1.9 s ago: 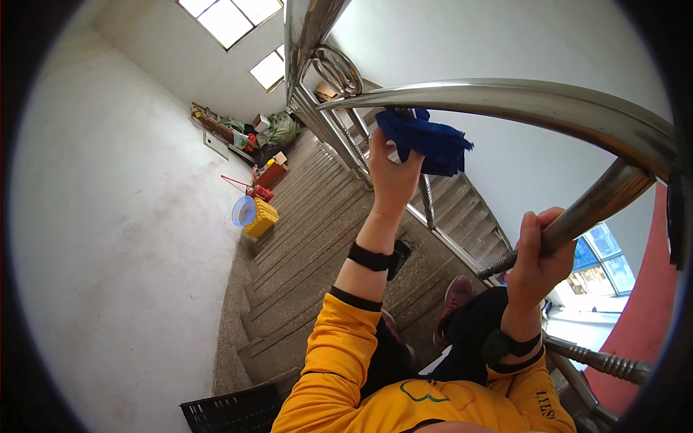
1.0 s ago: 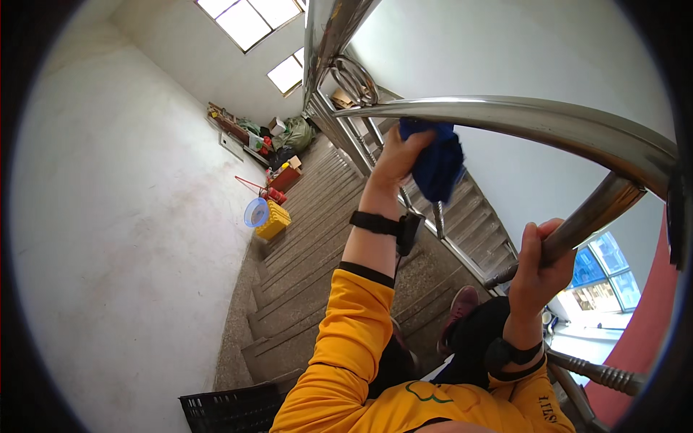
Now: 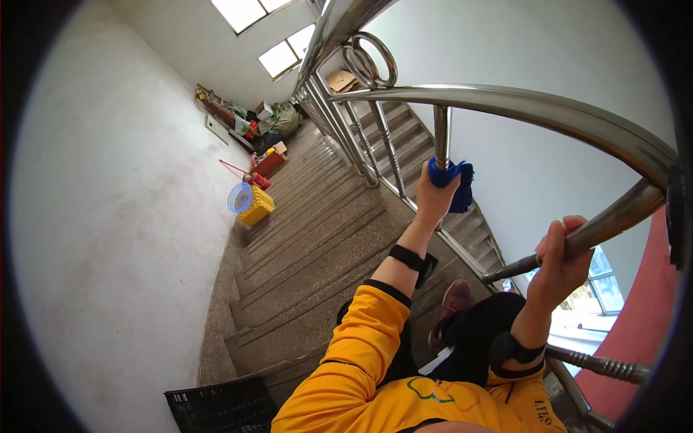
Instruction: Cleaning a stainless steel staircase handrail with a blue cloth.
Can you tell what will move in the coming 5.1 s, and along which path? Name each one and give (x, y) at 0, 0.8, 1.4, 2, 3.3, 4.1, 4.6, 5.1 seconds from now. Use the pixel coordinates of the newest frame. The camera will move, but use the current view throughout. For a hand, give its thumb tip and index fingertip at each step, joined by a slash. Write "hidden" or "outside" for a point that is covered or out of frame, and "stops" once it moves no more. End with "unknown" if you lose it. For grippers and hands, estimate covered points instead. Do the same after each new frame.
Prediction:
blue cloth: (457, 183) (456, 195) (458, 173) (454, 202) (455, 200) (453, 203) (452, 201) (456, 186)
left hand: (458, 174)/(444, 167) (458, 191)/(445, 180) (462, 171)/(446, 156) (456, 198)/(442, 186) (456, 194)/(442, 185) (457, 199)/(446, 189) (455, 195)/(442, 188) (461, 178)/(447, 165)
right hand: (556, 226)/(563, 224) (539, 227)/(538, 246) stops

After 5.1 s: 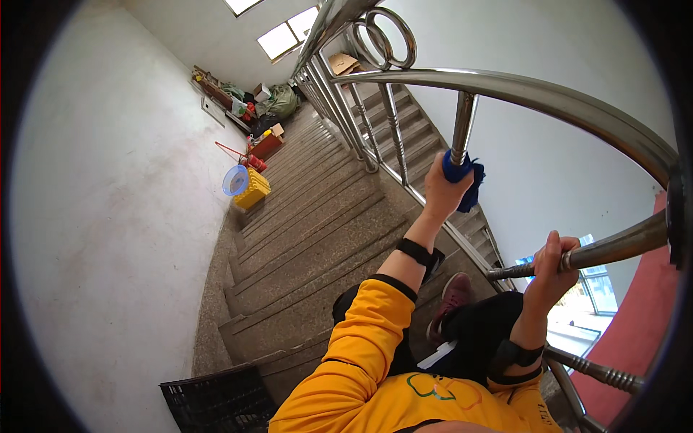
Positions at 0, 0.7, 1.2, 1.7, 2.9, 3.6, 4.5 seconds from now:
blue cloth: (467, 179) (452, 213) (457, 199) (468, 171) (462, 184) (463, 187) (460, 193)
left hand: (472, 171)/(458, 156) (456, 210)/(441, 197) (459, 193)/(446, 182) (473, 169)/(454, 153) (469, 181)/(453, 168) (466, 181)/(453, 170) (466, 189)/(455, 176)

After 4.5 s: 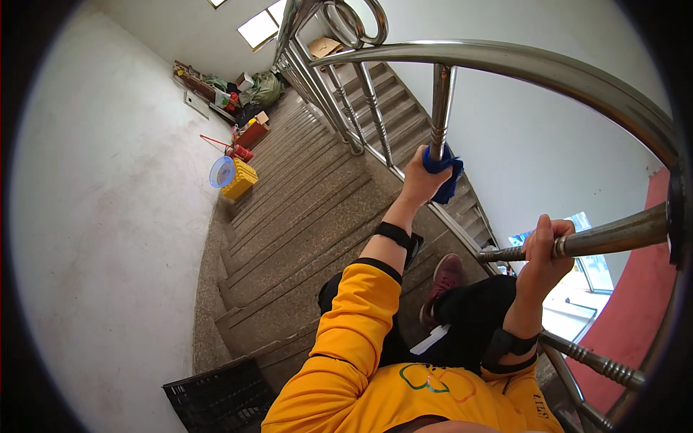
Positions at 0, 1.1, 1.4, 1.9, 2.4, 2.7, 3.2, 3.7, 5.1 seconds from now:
blue cloth: (446, 172) (446, 175) (450, 144) (440, 140) (371, 138) (385, 136) (574, 189) (636, 229) (587, 243)
left hand: (452, 168)/(440, 155) (449, 171)/(434, 159) (457, 140)/(436, 126) (432, 123)/(422, 115) (357, 125)/(375, 108) (390, 123)/(401, 101) (590, 165)/(592, 143) (654, 250)/(654, 189) (599, 267)/(600, 209)
right hand: (546, 217)/(546, 235) (545, 217)/(546, 234) (545, 215)/(545, 234) (543, 217)/(544, 235) (543, 217)/(544, 235) (540, 216)/(541, 234) (535, 220)/(535, 219) (542, 185)/(561, 182) (560, 241)/(561, 209)

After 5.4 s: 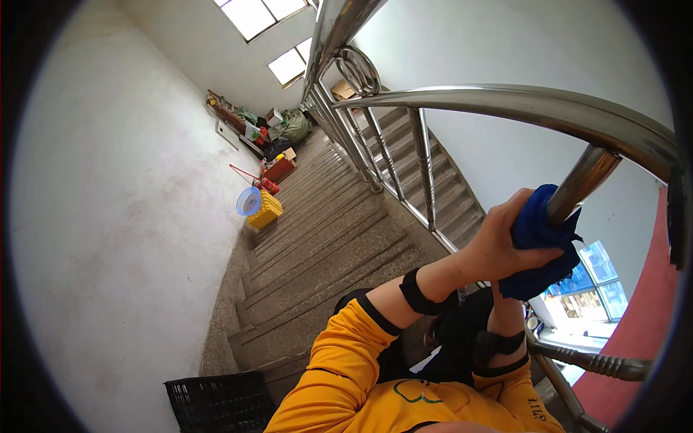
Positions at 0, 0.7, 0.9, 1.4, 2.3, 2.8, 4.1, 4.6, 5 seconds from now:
blue cloth: (541, 238) (536, 237) (521, 230) (375, 185) (396, 175) (391, 182) (403, 205) (405, 204) (411, 215)
left hand: (554, 260)/(552, 200) (543, 258)/(542, 201) (509, 214)/(518, 204) (360, 169)/(378, 155) (380, 164)/(399, 153) (378, 172)/(392, 160) (419, 203)/(419, 201) (413, 190)/(419, 192) (399, 201)/(411, 203)
right hand: (533, 233)/(541, 212) (516, 235)/(526, 223) (508, 236)/(518, 227) (508, 226)/(515, 239) (506, 229)/(516, 241) (506, 230)/(514, 243) (502, 229)/(512, 240) (505, 227)/(515, 239) (507, 228)/(516, 241)

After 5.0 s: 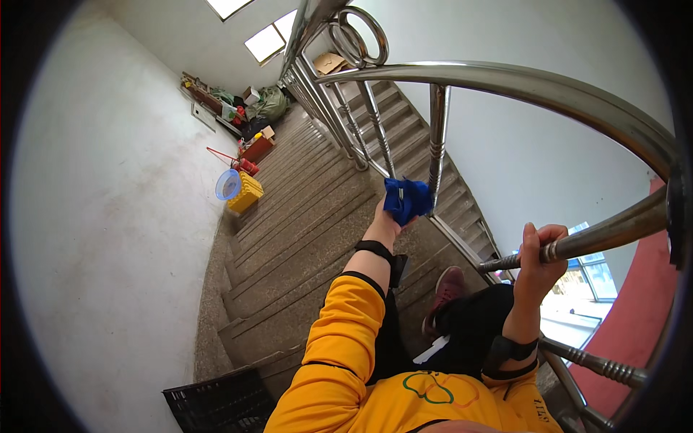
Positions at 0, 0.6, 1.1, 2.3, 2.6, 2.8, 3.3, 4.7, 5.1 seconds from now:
blue cloth: (407, 200) (410, 182) (417, 177) (412, 180) (417, 195) (418, 190) (419, 193) (420, 189) (421, 186)
left hand: (394, 184)/(406, 187) (402, 173)/(411, 169) (442, 183)/(443, 165) (412, 172)/(420, 170) (408, 180)/(417, 183) (410, 177)/(420, 180) (410, 181)/(419, 184) (411, 174)/(421, 176) (410, 167)/(423, 170)

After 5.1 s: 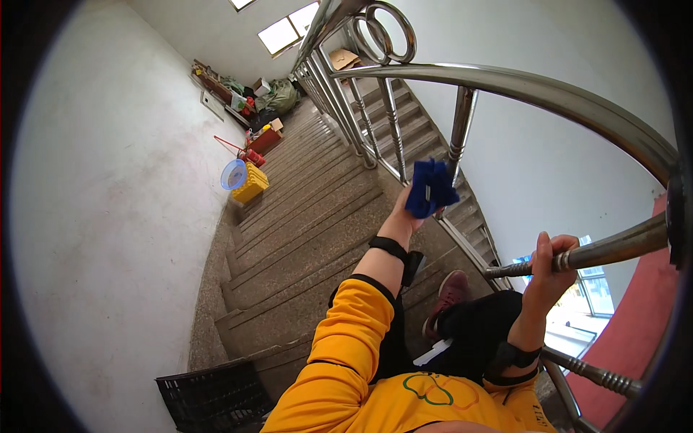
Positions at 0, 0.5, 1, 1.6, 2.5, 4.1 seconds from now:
left hand: (422, 168)/(434, 172) (419, 171)/(430, 175) (419, 178)/(428, 181) (423, 162)/(433, 159) (418, 158)/(435, 153) (428, 167)/(434, 159)

